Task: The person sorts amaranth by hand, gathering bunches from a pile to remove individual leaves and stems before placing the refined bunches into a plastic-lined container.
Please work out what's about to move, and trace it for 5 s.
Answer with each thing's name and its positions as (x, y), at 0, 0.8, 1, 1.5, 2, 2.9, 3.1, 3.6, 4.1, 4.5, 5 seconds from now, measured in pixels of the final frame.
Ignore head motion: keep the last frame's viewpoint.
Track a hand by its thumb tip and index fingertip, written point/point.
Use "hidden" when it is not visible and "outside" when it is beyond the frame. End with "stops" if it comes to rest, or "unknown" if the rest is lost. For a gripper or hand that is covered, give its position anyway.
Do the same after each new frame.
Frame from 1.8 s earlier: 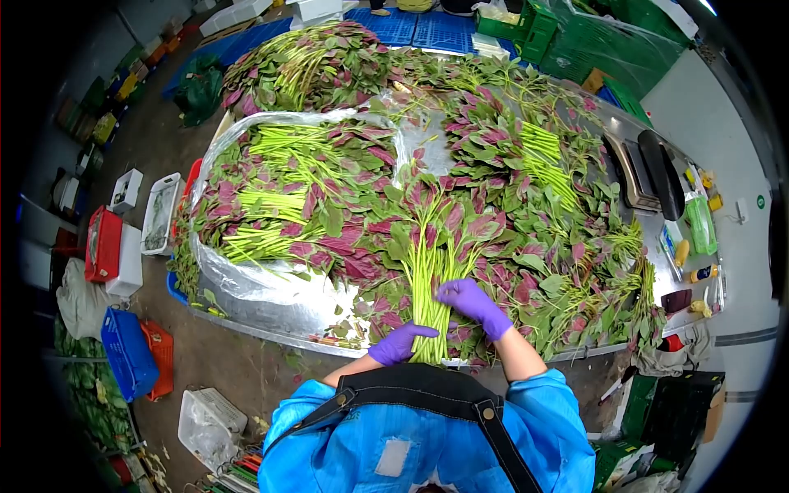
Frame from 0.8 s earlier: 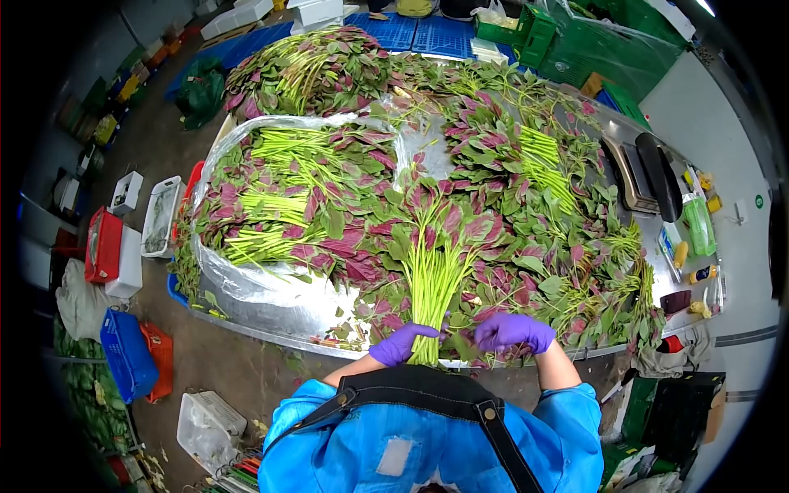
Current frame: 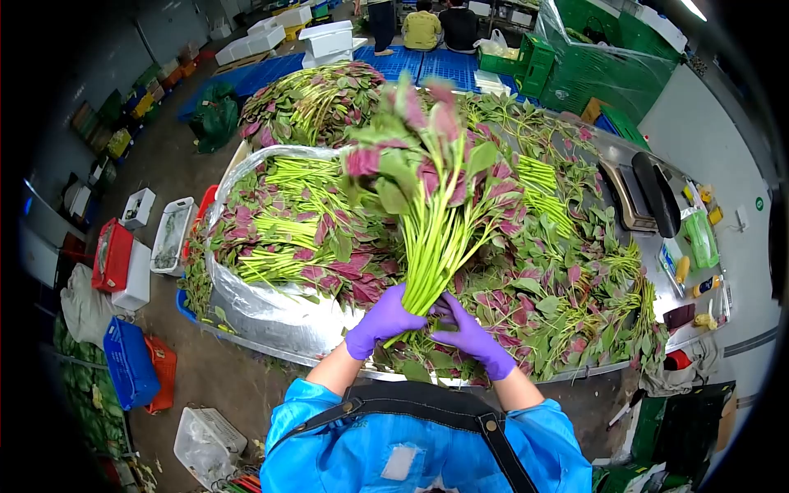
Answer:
amaranth bunch with green stems and purple-green leaves: (434, 216) (439, 288) (441, 283) (446, 283) (451, 283) (455, 287) (451, 282) (463, 290) (453, 296) stops
left hand: (430, 320)/(436, 291) (425, 361)/(426, 339) (425, 360)/(426, 337) (430, 361)/(433, 338) (429, 361)/(429, 337) (429, 359)/(427, 337) (428, 357)/(427, 330) (418, 352)/(416, 321) (423, 351)/(439, 355) (429, 363)/(438, 364) (425, 360)/(438, 354)
right hand: (429, 333)/(431, 302) (441, 278)/(457, 260) (454, 282)/(461, 272) (449, 313)/(447, 306) (447, 314)/(446, 300) (440, 365)/(441, 363) (466, 357)/(472, 346) (421, 323)/(411, 320) (431, 331)/(425, 338) (450, 308)/(458, 302) (473, 332)/(473, 330)

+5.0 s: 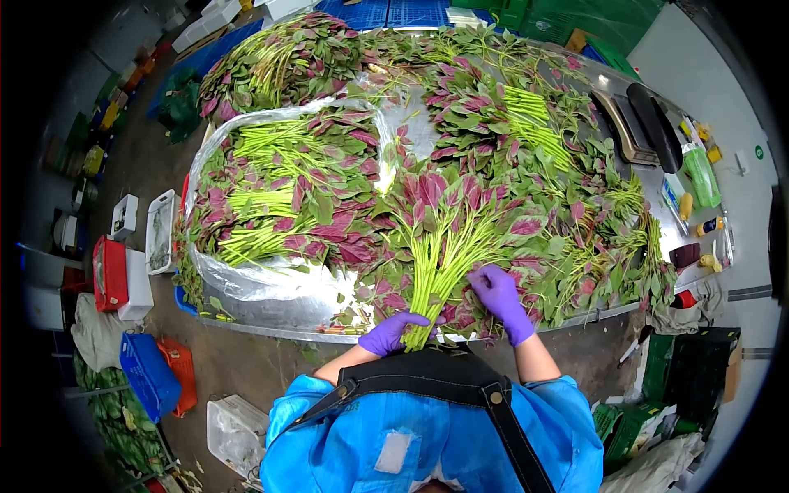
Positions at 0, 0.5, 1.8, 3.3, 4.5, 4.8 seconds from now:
left hand: (426, 322)/(439, 312) (422, 319)/(442, 311) (414, 302)/(435, 304) (415, 290)/(439, 297) (441, 329)/(446, 312) (440, 332)/(445, 314)
right hand: (475, 284)/(475, 281) (458, 331)/(457, 325) (424, 325)/(432, 317) (420, 330)/(421, 327) (435, 232)/(442, 221) (393, 294)/(392, 288)

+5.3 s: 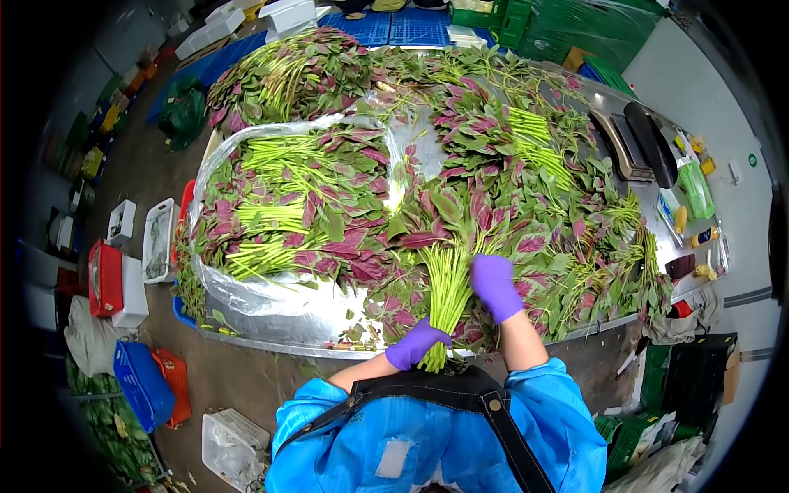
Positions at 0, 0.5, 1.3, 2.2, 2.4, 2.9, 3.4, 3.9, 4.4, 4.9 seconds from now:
amaranth bunch with green stems and purple-green leaves: (452, 259) (468, 259) (478, 267) (462, 274) (467, 264) (461, 264) (461, 267) (464, 268) (462, 266) (457, 261)
left hand: (447, 342)/(452, 327) (445, 344)/(451, 335) (468, 357)/(470, 356) (430, 332)/(439, 323) (451, 330)/(460, 323) (440, 324)/(454, 320) (439, 323)/(456, 313) (440, 321)/(462, 315) (448, 325)/(463, 320) (446, 319)/(460, 321)
right hand: (476, 269)/(475, 267) (403, 264)/(400, 258) (436, 293)/(464, 256) (464, 318)/(448, 309) (461, 317)/(453, 310) (457, 313)/(451, 309) (460, 340)/(462, 330) (452, 345)/(455, 335) (500, 312)/(507, 295) (487, 337)/(484, 331)

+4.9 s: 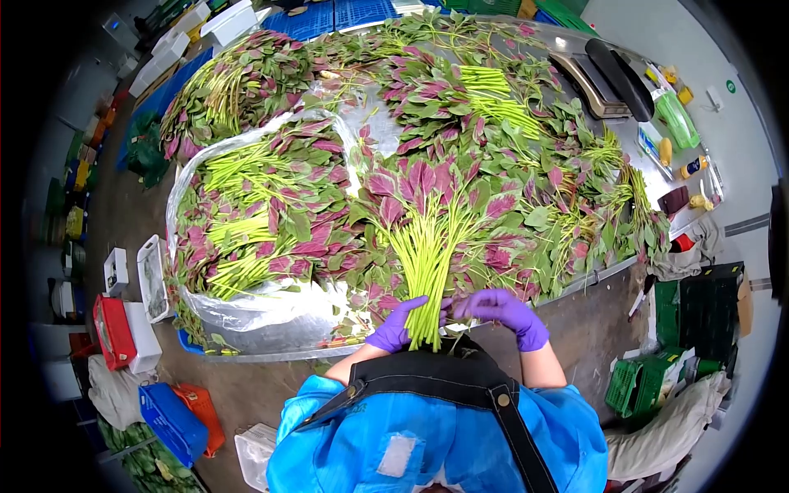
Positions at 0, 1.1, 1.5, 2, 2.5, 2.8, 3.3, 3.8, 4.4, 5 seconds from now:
amaranth bunch with green stems and purple-green leaves: (427, 237) (419, 235) (418, 236) (417, 237) (423, 237) (424, 238) (417, 238) (430, 211) (446, 114) outside
left hand: (426, 299)/(443, 297) (428, 330)/(434, 309) unknown
right hand: (470, 312)/(466, 305) (448, 269)/(455, 252) (445, 264)/(455, 239) (444, 252)/(448, 250) (456, 287)/(453, 290) (441, 339)/(440, 339) (449, 274)/(450, 265) (431, 295)/(394, 280) (504, 95)/(495, 79) (489, 10)/outside

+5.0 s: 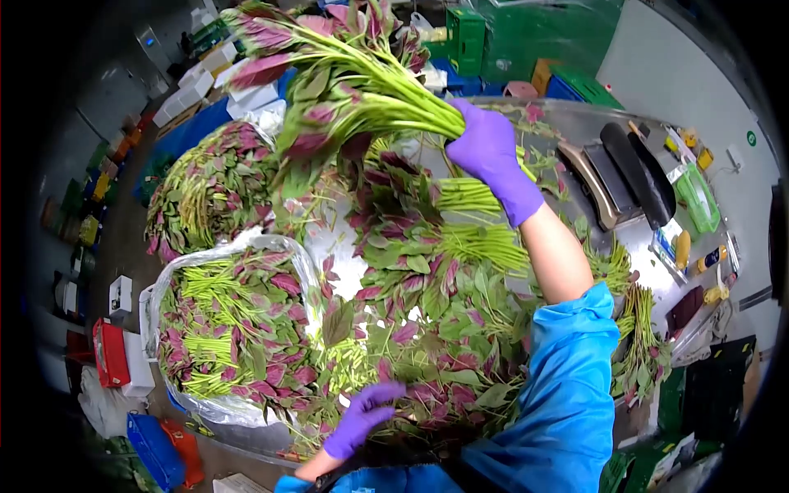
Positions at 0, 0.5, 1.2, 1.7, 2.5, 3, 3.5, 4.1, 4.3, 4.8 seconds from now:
amaranth bunch with green stems and purple-green leaves: (364, 96) (363, 322) (333, 320) (373, 294) (436, 279) (440, 285) stops
amaranth bunch with green stems and purple-green leaves: (238, 386) (238, 386) (238, 386) (238, 386) (238, 386) (238, 386) (238, 386) (232, 375) (231, 374) (226, 353)
thin single amaranth stalk: hidden hidden hidden hidden hidden hidden hidden (196, 393) (184, 401) (205, 419)
left hand: (396, 411)/(397, 380) (405, 309)/(403, 288) (356, 308)/(348, 292) (446, 279)/(432, 262) (486, 350)/(475, 331) (389, 426)/(385, 405) (272, 430)/(268, 418) (206, 407)/(206, 400) (190, 418)/(192, 412) (213, 417)/(194, 410)
right hand: (451, 139)/(443, 108) (448, 323)/(426, 279) (482, 381)/(475, 378) (466, 299)/(457, 254) (498, 272)/(489, 249) (440, 328)/(422, 291) (245, 404)/(226, 379) (231, 388)/(212, 367) (230, 387)/(214, 368) (224, 375)/(213, 348)

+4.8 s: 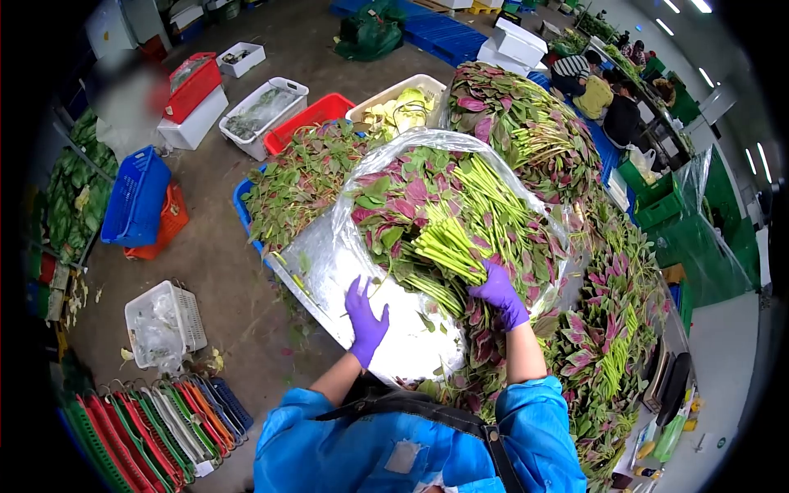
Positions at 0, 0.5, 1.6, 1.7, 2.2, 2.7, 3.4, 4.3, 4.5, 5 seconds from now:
amaranth bunch with green stems and purple-green leaves: (483, 274) (466, 284) (443, 368) (445, 358) (320, 431) (295, 380) (467, 385) (472, 365) (468, 367) (463, 371)
small knife with a pale handle: hidden hidden hidden hidden hidden hidden hidden (546, 403) (542, 396) (522, 380)
left hand: (387, 305)/(374, 282) (446, 296)/(451, 290) (430, 388)/(447, 344) (442, 402)/(452, 346) (297, 452)/(293, 397) (282, 390)/(286, 341) (501, 407)/(507, 379) (511, 386)/(506, 365) (502, 384)/(499, 366) (499, 383)/(499, 369)
right hand: (468, 291)/(473, 257) (456, 295)/(460, 268) (522, 323)/(514, 305) (544, 348)/(541, 324) (408, 326)/(402, 310) (445, 278)/(441, 269) (525, 384)/(533, 362) (542, 407)/(546, 402) (537, 407)/(540, 403) (516, 391)/(521, 389)

